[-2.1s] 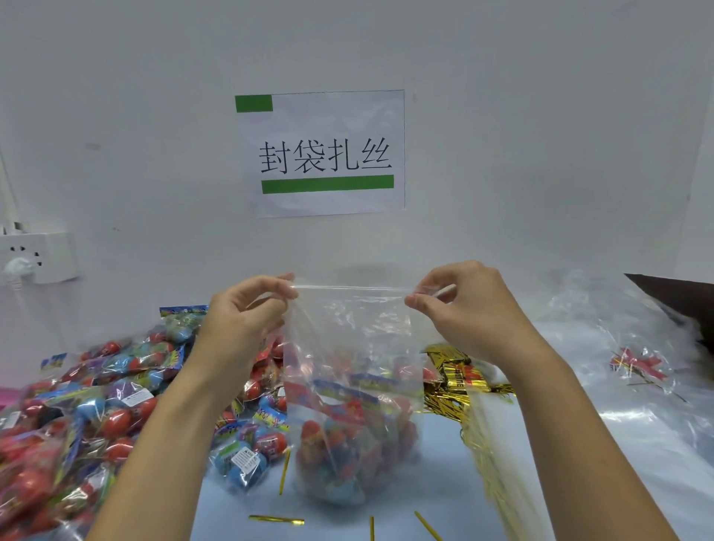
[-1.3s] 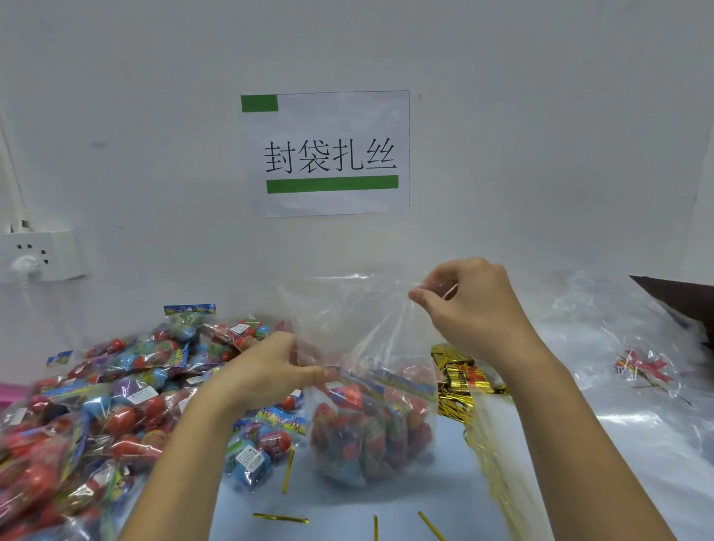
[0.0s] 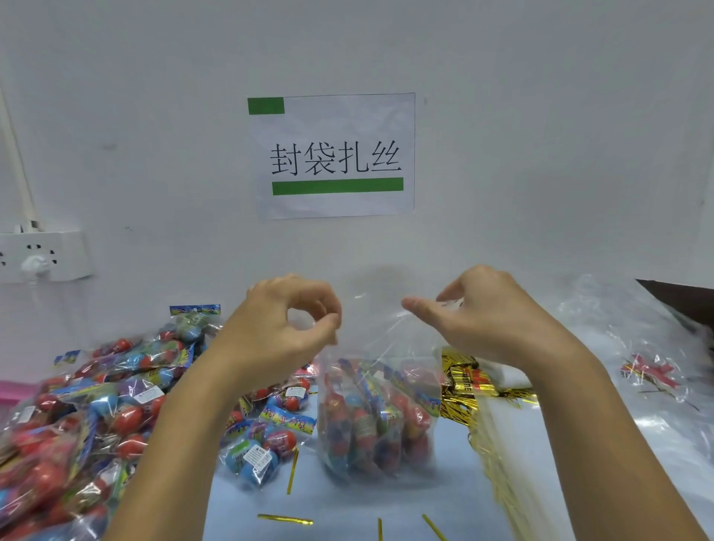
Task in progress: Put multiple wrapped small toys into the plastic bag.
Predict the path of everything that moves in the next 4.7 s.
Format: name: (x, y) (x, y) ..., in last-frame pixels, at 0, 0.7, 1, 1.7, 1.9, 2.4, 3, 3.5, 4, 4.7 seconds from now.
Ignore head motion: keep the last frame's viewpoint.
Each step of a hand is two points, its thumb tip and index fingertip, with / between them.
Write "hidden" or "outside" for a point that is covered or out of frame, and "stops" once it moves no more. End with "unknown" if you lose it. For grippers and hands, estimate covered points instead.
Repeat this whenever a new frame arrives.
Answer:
clear plastic bag of wrapped toys: (377, 404) (373, 416) (373, 424) (372, 419) (374, 418) (372, 418) (374, 414) (377, 421) stops
left hand: (340, 309)/(342, 328) (345, 323)/(349, 315) (360, 333)/(343, 292) (320, 312)/(326, 315) (324, 313)/(328, 316) (317, 314)/(321, 319) (328, 298)/(330, 306) (339, 301)/(342, 312) (347, 302)/(345, 312) (333, 297)/(341, 290)
right hand: (392, 295)/(445, 309) (384, 330)/(396, 356) (397, 370)/(405, 383) (400, 384)/(404, 383) (380, 375)/(405, 371) (382, 363)/(384, 366) (433, 342)/(404, 343) (434, 373)/(429, 374) (424, 384)/(424, 388) (375, 368)/(385, 387)

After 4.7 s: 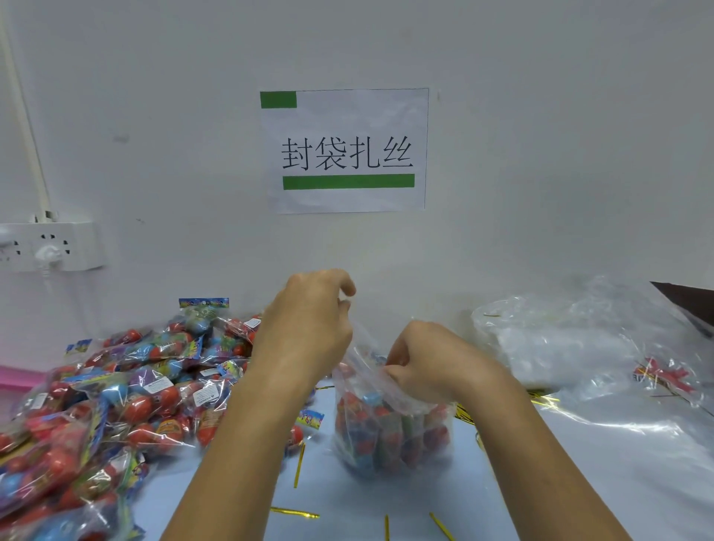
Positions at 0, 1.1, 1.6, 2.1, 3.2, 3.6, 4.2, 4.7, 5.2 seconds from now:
left hand: (344, 291)/(352, 284) (320, 351)/(325, 308) (302, 352)/(318, 320) (301, 351)/(317, 316) (312, 351)/(327, 316) (323, 348)/(341, 318) (329, 349)/(346, 316) stops
right hand: (384, 364)/(394, 383) (347, 369)/(362, 394) (362, 375)/(371, 384) (372, 376)/(356, 389) (396, 374)/(408, 384) (409, 390)/(405, 386) (407, 379)/(395, 367) (395, 369)/(392, 378) (429, 376)/(426, 379)

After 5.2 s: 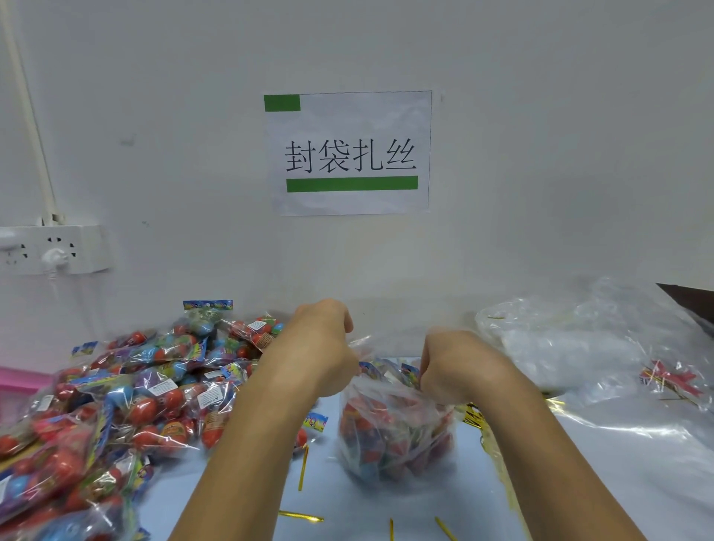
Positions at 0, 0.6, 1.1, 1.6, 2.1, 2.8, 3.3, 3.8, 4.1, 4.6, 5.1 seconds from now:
clear plastic bag of wrapped toys: (396, 419) (396, 410) (396, 407) (398, 410) (390, 406) (383, 416) (397, 414) (394, 421) (399, 427) (397, 426) (415, 413)
left hand: (338, 351)/(350, 318) (320, 311)/(334, 293) (321, 271)/(314, 277) (413, 384)/(389, 345) (353, 313)/(375, 314) (337, 432)/(339, 349) (399, 372)/(397, 363) (389, 356)/(413, 346) (392, 342)/(412, 330) (392, 335)/(397, 328) (452, 431)/(406, 365)
right hand: (433, 379)/(431, 382) (425, 287)/(391, 292) (483, 335)/(449, 302) (427, 370)/(423, 360) (413, 324)/(414, 335) (448, 417)/(415, 371) (381, 430)/(399, 425) (366, 400)/(404, 416) (363, 405)/(379, 405) (362, 392)/(362, 384) (385, 364)/(385, 370)

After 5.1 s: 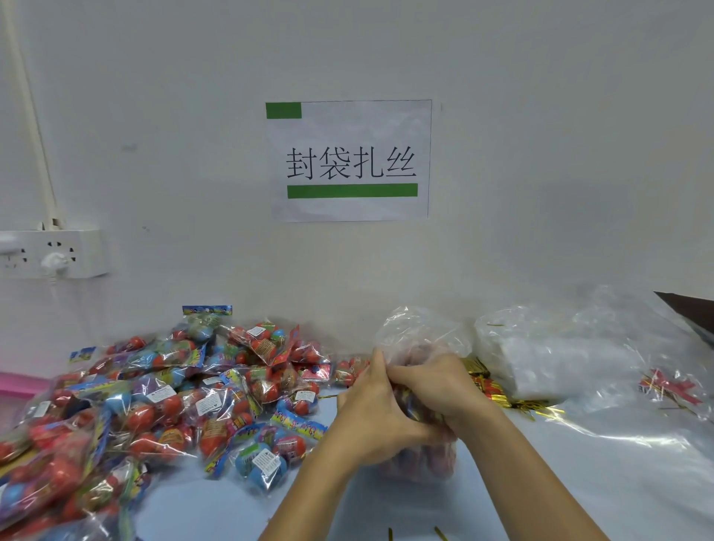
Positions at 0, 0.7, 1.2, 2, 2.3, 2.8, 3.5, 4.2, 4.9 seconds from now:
clear plastic bag of wrapped toys: (415, 422) (410, 403) (405, 403) (397, 406) (396, 406) (396, 400) (392, 350) (398, 347) (386, 357)
left hand: (452, 440)/(405, 373) (438, 412)/(420, 364) (428, 396)/(412, 367) (397, 354)/(399, 377) (386, 353)/(398, 380) (378, 350)/(390, 356) (399, 334)/(360, 307) (355, 328)/(414, 376) (384, 325)/(400, 347)
right hand: (385, 372)/(385, 378) (403, 357)/(393, 361) (383, 356)/(378, 368) (380, 351)/(384, 361) (373, 377)/(371, 380) (376, 345)/(350, 333) (417, 314)/(400, 298) (433, 283)/(411, 322) (422, 300)/(416, 327)

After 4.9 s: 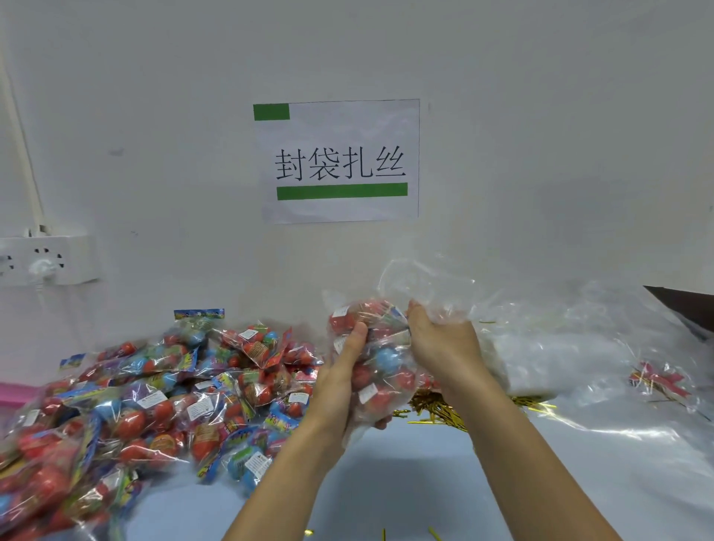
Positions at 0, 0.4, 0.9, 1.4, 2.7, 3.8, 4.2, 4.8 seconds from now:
clear plastic bag of wrapped toys: (376, 357) (372, 368) (369, 371) (394, 344) (401, 339) (392, 358) (396, 372) (382, 406)
left hand: (373, 326)/(391, 346) (369, 332)/(402, 381) (358, 335)/(395, 408) (421, 382)/(387, 324) (433, 390)/(393, 313) (352, 323)/(378, 344) (414, 369)/(397, 340) (387, 402)/(386, 375)
right hand: (412, 299)/(406, 326) (409, 323)/(415, 341) (394, 302)/(400, 337) (435, 323)/(441, 335) (434, 288)/(431, 305) (416, 296)/(420, 319) (392, 327)/(413, 341) (375, 359)/(393, 381)

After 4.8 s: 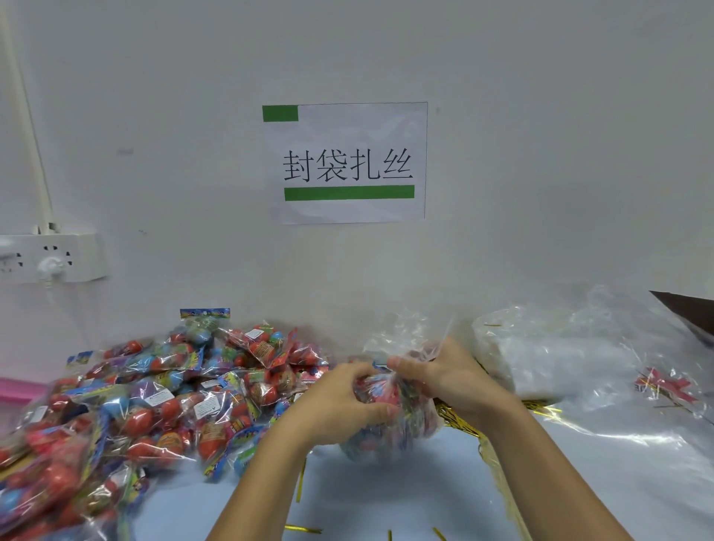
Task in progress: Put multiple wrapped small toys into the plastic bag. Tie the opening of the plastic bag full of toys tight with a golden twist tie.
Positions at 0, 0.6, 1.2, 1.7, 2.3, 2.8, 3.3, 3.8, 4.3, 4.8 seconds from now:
clear plastic bag of wrapped toys: (389, 407) (381, 415) (365, 410) (354, 412) (341, 392) (346, 399) (348, 399) (346, 408) (370, 425) (383, 431)
golden twist tie: (300, 530) (300, 530) (300, 530) (300, 530) (300, 530) (307, 533) (309, 506) (374, 377) stops
left hand: (395, 404)/(392, 377) (400, 362)/(381, 395) (352, 348)/(361, 367) (354, 346)/(361, 363) (321, 335)/(330, 335) (329, 335)/(338, 341) (335, 338)/(341, 349) (343, 339)/(347, 343) (370, 350)/(372, 373) (382, 356)/(388, 372)
right hand: (382, 360)/(401, 383) (379, 382)/(391, 392) (391, 374)/(388, 374) (393, 435)/(393, 443) (314, 508)/(276, 495) (310, 515)/(275, 513) (328, 503)/(286, 504) (387, 384)/(387, 390) (380, 368)/(385, 384) (379, 373)/(374, 382)

